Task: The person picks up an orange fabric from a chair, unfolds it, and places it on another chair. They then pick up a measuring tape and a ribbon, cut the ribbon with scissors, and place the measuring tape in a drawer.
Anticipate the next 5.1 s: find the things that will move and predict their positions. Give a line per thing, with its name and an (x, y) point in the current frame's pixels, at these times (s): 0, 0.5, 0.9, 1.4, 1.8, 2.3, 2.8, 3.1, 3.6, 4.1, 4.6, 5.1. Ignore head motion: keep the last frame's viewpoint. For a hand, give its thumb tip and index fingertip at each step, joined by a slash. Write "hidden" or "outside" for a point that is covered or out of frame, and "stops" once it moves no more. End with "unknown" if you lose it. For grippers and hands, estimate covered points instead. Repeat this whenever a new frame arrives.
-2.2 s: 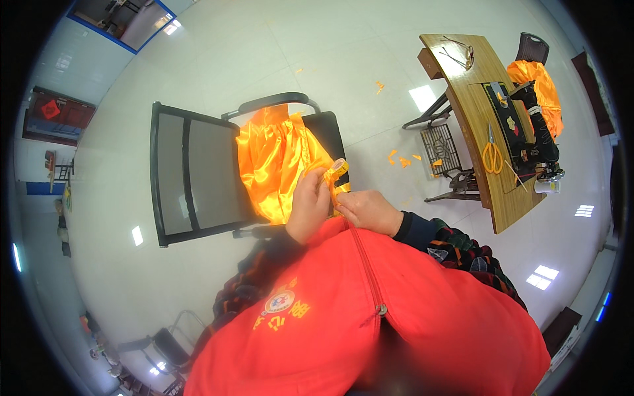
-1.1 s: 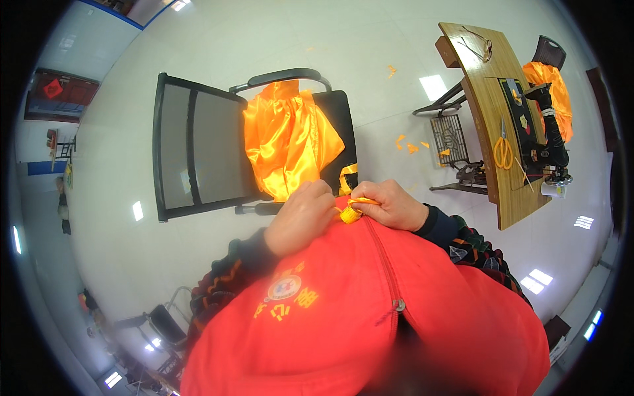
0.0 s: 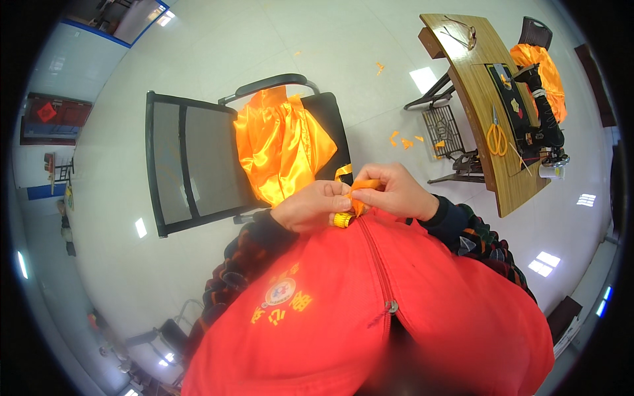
yellow measuring tape bundle with orange ribbon tie: (344, 213) (344, 211) (346, 210) (344, 213) (344, 217) (346, 218) (340, 229) (379, 212) (455, 168) (469, 156) (482, 115) (464, 79)
left hand: (351, 202)/(362, 200) (347, 194)/(349, 200) (349, 194)/(347, 198) (345, 208)/(336, 202) (347, 213)/(341, 201) (347, 209)/(341, 202) (332, 232)/(324, 229) (367, 218)/(365, 207) (438, 170)/(436, 169) (460, 157)/(457, 162) (425, 60)/(421, 63) (423, 50)/(422, 55)
right hand: (356, 195)/(359, 194) (363, 194)/(358, 189) (359, 186)/(360, 190) (361, 203)/(357, 200) (360, 205)/(357, 198) (357, 205)/(356, 206) (372, 221)/(374, 222) (398, 215)/(397, 211) (458, 175)/(448, 169) (473, 164)/(462, 157) (478, 121)/(472, 118) (460, 91)/(455, 91)

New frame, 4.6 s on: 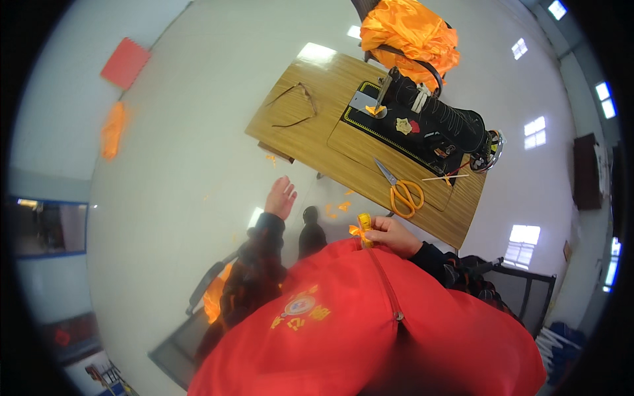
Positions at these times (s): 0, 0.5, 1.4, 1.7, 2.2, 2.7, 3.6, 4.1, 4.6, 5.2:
yellow measuring tape bundle with orange ribbon tie: (365, 229) (325, 203) (320, 201) (292, 183) (269, 155) stops
small wooden drawer: (276, 152) (278, 155) (272, 168) stops
left hand: (285, 178)/(286, 177) (279, 156)/(284, 154) (269, 180)/(272, 177) (269, 181)/(271, 178) (270, 184)/(274, 181) (276, 171)/(280, 168) (275, 171)/(279, 168) (274, 173)/(278, 171) (269, 177)/(272, 180) (268, 166)/(251, 152)
right hand: (366, 234)/(359, 231) (330, 210)/(328, 209) (323, 205)/(321, 208) (294, 182)/(294, 187) (305, 194)/(305, 194) (315, 206)/(315, 206) (316, 205)/(315, 206) (318, 207)/(317, 207) (319, 206)/(317, 208) (320, 199)/(323, 210)

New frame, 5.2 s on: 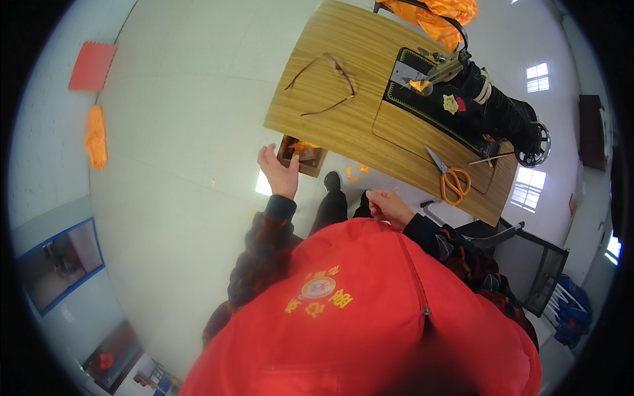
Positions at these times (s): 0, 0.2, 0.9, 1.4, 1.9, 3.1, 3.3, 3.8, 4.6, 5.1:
small wooden drawer: (302, 155) (300, 155) (308, 142) (308, 142) (308, 142) (308, 142) (308, 142) (308, 142) hidden hidden
eyeglasses: (331, 82) (331, 82) (331, 82) (338, 78) (416, 158) (460, 247) (479, 252) (456, 247) (440, 233) (437, 237)
left hand: (296, 158)/(273, 145) (296, 158)/(293, 160) (320, 143)/(318, 145) (334, 98)/(330, 96) (383, 144)/(385, 150) (440, 243)/(443, 236) (434, 226)/(434, 215) (444, 248)/(442, 243) (441, 217)/(433, 224) (441, 223)/(427, 228)
right hand: (368, 193)/(372, 205) (371, 193)/(375, 204) (380, 192)/(380, 200) (393, 207)/(393, 215) (420, 212)/(415, 214) (454, 256)/(448, 252) (472, 253)/(467, 250) (449, 255)/(441, 253) (434, 239)/(425, 231) (391, 285)/(387, 280)

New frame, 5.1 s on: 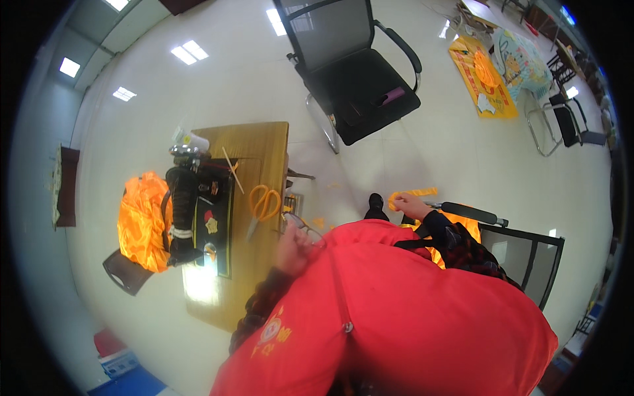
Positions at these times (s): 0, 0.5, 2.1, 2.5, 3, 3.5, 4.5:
eyeglasses: (300, 224) (347, 171) (336, 140) (330, 115) (333, 113) (326, 124) (249, 300)
black smartphone: (347, 113) (347, 113) (345, 108) (350, 91) (351, 96) (342, 98) (256, 284)
purple glasses case: (390, 97) (390, 97) (390, 97) (390, 97) (387, 99) (389, 107) (340, 165)
left hand: (290, 221)/(297, 237) (346, 168)/(350, 176) (339, 139)/(342, 142) (344, 116)/(343, 117) (349, 117)/(348, 115) (347, 123)/(344, 123) (260, 290)/(261, 292)
right hand: (394, 203)/(394, 204) (422, 182)/(422, 185) (351, 124)/(356, 125) (360, 112)/(359, 115) (393, 105)/(390, 95) (384, 109)/(391, 107) (336, 168)/(333, 165)

